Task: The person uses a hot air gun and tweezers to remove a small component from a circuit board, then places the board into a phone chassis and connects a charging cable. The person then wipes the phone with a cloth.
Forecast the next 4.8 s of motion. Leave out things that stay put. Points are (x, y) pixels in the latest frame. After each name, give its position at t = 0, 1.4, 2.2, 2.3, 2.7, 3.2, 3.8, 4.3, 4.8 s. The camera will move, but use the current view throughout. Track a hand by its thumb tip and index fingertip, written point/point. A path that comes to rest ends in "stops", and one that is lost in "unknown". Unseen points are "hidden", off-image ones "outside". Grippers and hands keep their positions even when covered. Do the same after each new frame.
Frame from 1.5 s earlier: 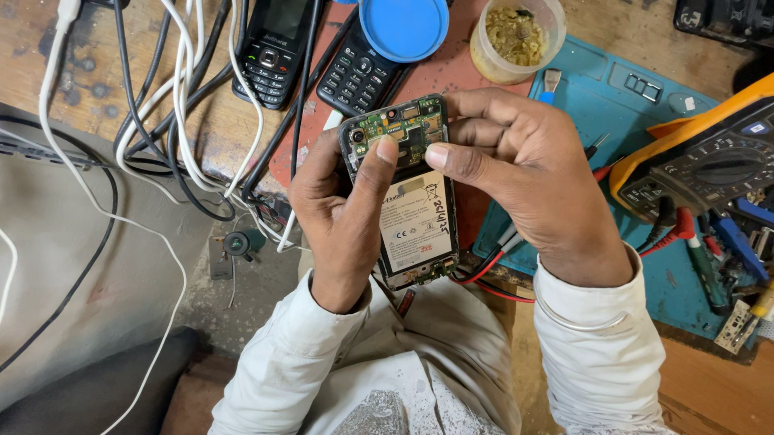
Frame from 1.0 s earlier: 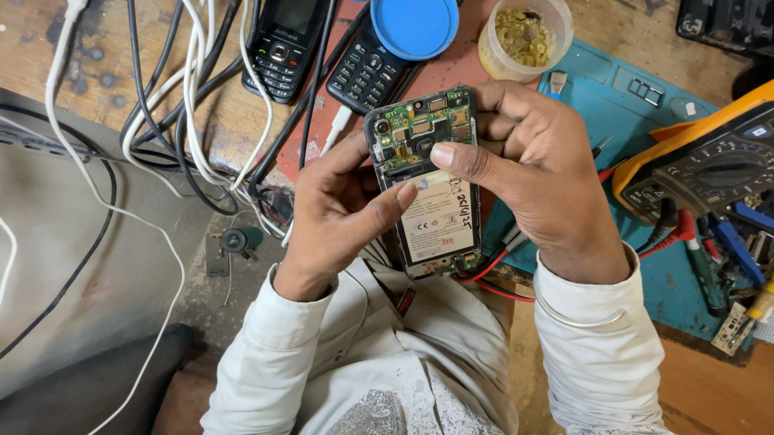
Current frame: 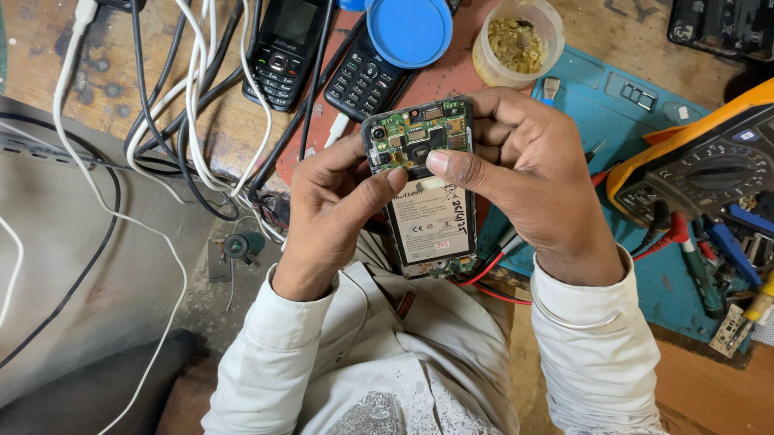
opened smartphone with exposed battery and circuit board: (426, 190) (369, 165) (326, 147) (326, 144) (313, 126) (318, 125) (359, 117) (368, 114) (379, 121)
white charging cable: hidden (342, 333) (388, 288) (409, 281) (408, 282) (407, 277) (431, 265) (443, 273) (443, 279)
left hand: (396, 178)/(403, 134) (364, 194)/(367, 123) (355, 189)/(369, 95) (377, 194)/(378, 96) (403, 215)/(404, 130) (411, 208)/(401, 118) (439, 193)/(431, 107) (433, 198)/(436, 113) (435, 204)/(446, 123)
right hand: (439, 164)/(439, 117) (524, 255)/(542, 209) (428, 287)/(419, 253) (468, 259)/(455, 217) (453, 241)/(469, 214) (436, 246)/(449, 216) (454, 224)/(466, 200) (511, 220)/(530, 201) (542, 216)/(546, 223)

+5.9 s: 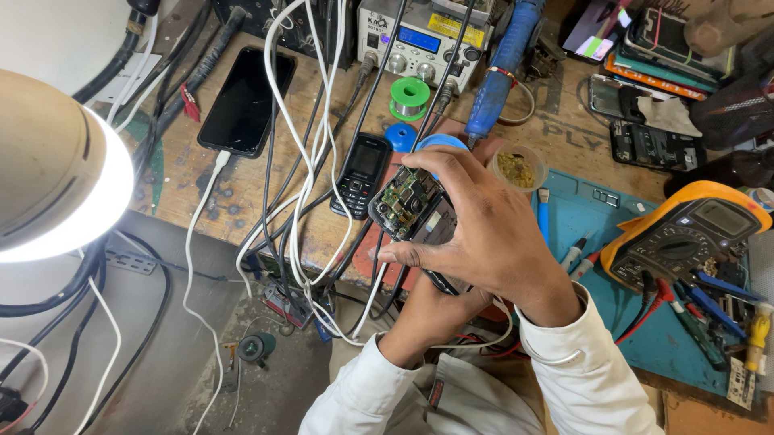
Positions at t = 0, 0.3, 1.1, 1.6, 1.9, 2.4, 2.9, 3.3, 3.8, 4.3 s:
opened smartphone with exposed battery and circuit board: (421, 217) (424, 220) (428, 223) (409, 228) (399, 242) (378, 262) (323, 268) (364, 273) (384, 270) (407, 261)
white charging cable: (490, 343) (493, 344) (493, 344) (489, 351) (445, 357) (457, 372) (378, 396) (452, 391) (453, 389) (457, 382)
left hand: (496, 283)/(490, 245) (495, 285)/(485, 237) (500, 278)/(490, 242) (470, 287)/(461, 227) (464, 297)/(449, 232) (449, 322)/(427, 250) (402, 337)/(376, 264) (433, 345)/(415, 269) (451, 341)/(436, 270) (471, 335)/(459, 262)
right hand: (382, 258)/(413, 159) (390, 259)/(432, 159) (412, 252)/(451, 158) (496, 285)/(539, 219) (477, 333)/(489, 310) (450, 349)/(461, 321) (374, 409)/(368, 387) (570, 349)/(604, 325) (699, 278)/(712, 249) (642, 232)/(765, 181)

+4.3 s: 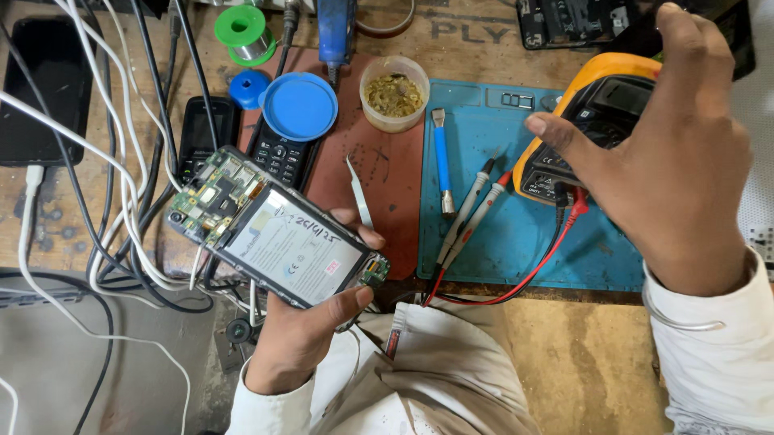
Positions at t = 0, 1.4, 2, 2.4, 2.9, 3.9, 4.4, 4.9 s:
opened smartphone with exposed battery and circuit board: (278, 236) (301, 195) (304, 199) (306, 200) (306, 198) (308, 202) (309, 202) (305, 207)
white charging cable: (358, 353) (365, 325) (359, 340) (356, 339) stops
left hand: (369, 299)/(348, 219) (369, 266)/(358, 188) (371, 264)/(363, 187) (370, 265)/(361, 188) (373, 263)/(361, 187) (373, 260)/(361, 188) (374, 259)/(359, 189) (373, 262)/(355, 193)
right hand: (549, 134)/(673, 33) (406, 277)/(434, 248) (408, 283)/(436, 255) (397, 247)/(416, 233) (433, 275)/(459, 209) outside (771, 214)/outside outside

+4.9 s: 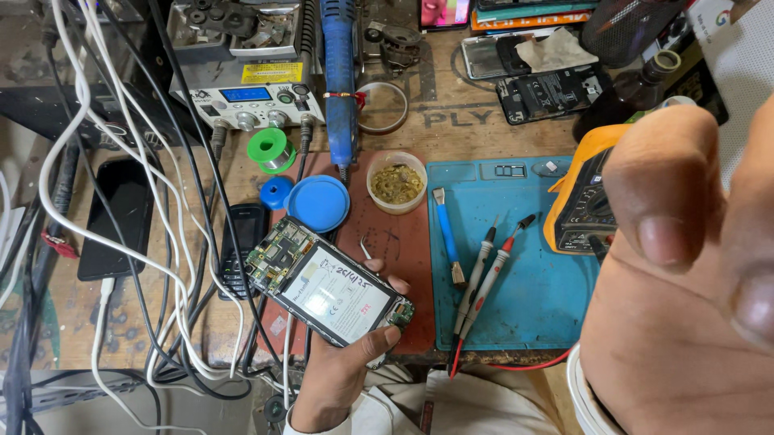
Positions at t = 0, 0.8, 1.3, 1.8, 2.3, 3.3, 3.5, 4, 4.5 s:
opened smartphone with exposed battery and circuit board: (329, 288) (328, 287) (326, 276) (318, 279) (324, 279) (338, 287) (353, 291) (477, 258) (437, 306)
white charging cable: (385, 411) (387, 411) (391, 422) (374, 402) (388, 416) (378, 424) (377, 430) (384, 422) (377, 400)
left hand: (396, 334)/(374, 268) (396, 331)/(374, 265) (397, 331)/(376, 258) (391, 329)/(369, 261) (394, 334)/(372, 260) (427, 363)/(403, 276) (421, 373)/(403, 287) outside/(378, 397) outside/(383, 405)
right hand: (692, 286)/(738, 120) (696, 300)/(746, 134) (726, 400)/outside outside (627, 347)/(677, 169) (447, 341)/(436, 311) (456, 338)/(445, 313) (566, 321)/(548, 294) (529, 360)/(511, 327)

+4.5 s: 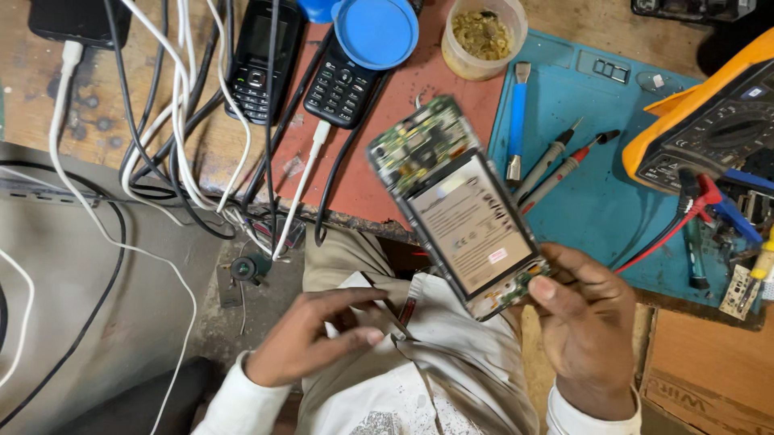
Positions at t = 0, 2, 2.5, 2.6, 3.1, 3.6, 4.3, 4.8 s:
opened smartphone with exposed battery and circuit board: (460, 209) (341, 236) (353, 225) (357, 218) (315, 224) (300, 231) (327, 234) (333, 243)
curved metal tweezers: (420, 101) (420, 101) (420, 101) (420, 101) (420, 101) (418, 5) (430, 64) (430, 64)
left hand: (355, 331)/(367, 289) (368, 289)/(360, 244) (378, 274)/(373, 234) (378, 267)/(373, 228) (338, 267)/(330, 227) (322, 273)/(313, 238) (346, 274)/(337, 236) (349, 283)/(339, 243)

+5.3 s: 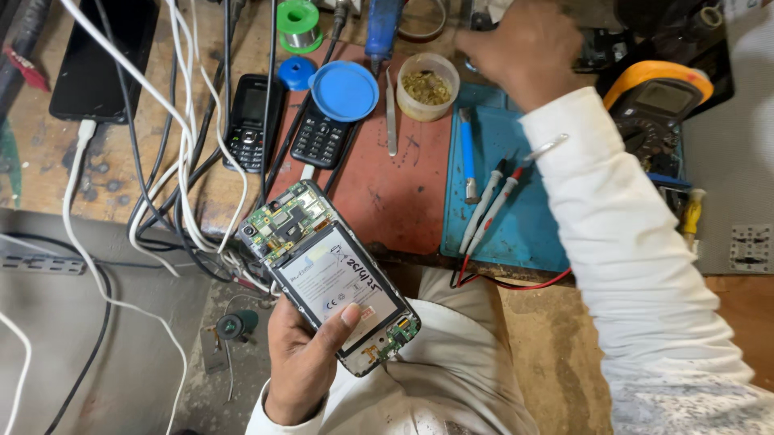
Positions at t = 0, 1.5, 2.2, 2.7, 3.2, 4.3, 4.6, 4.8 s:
opened smartphone with exposed battery and circuit board: (329, 278) (349, 281) (402, 336) (383, 295) (368, 290) (373, 299) (383, 301) (388, 305)
silver phone back cover with black inner frame: (484, 24) (398, 209) stops
stained white cloth: (496, 10) (377, 172) stops
left hand: (349, 313)/(344, 280) (365, 311)/(361, 273) (375, 318)/(333, 255) (370, 288)/(315, 211) (352, 280)/(273, 205) (355, 289)/(282, 215) (364, 293)/(301, 215) (370, 302)/(316, 229)
right hand: (461, 36)/outside (473, 228)/(506, 167) (428, 342)/(435, 287) (447, 313)/(464, 253) (588, 267)/(599, 194) (610, 218)/(581, 171) (632, 225)/(590, 185) (639, 211)/(588, 174)

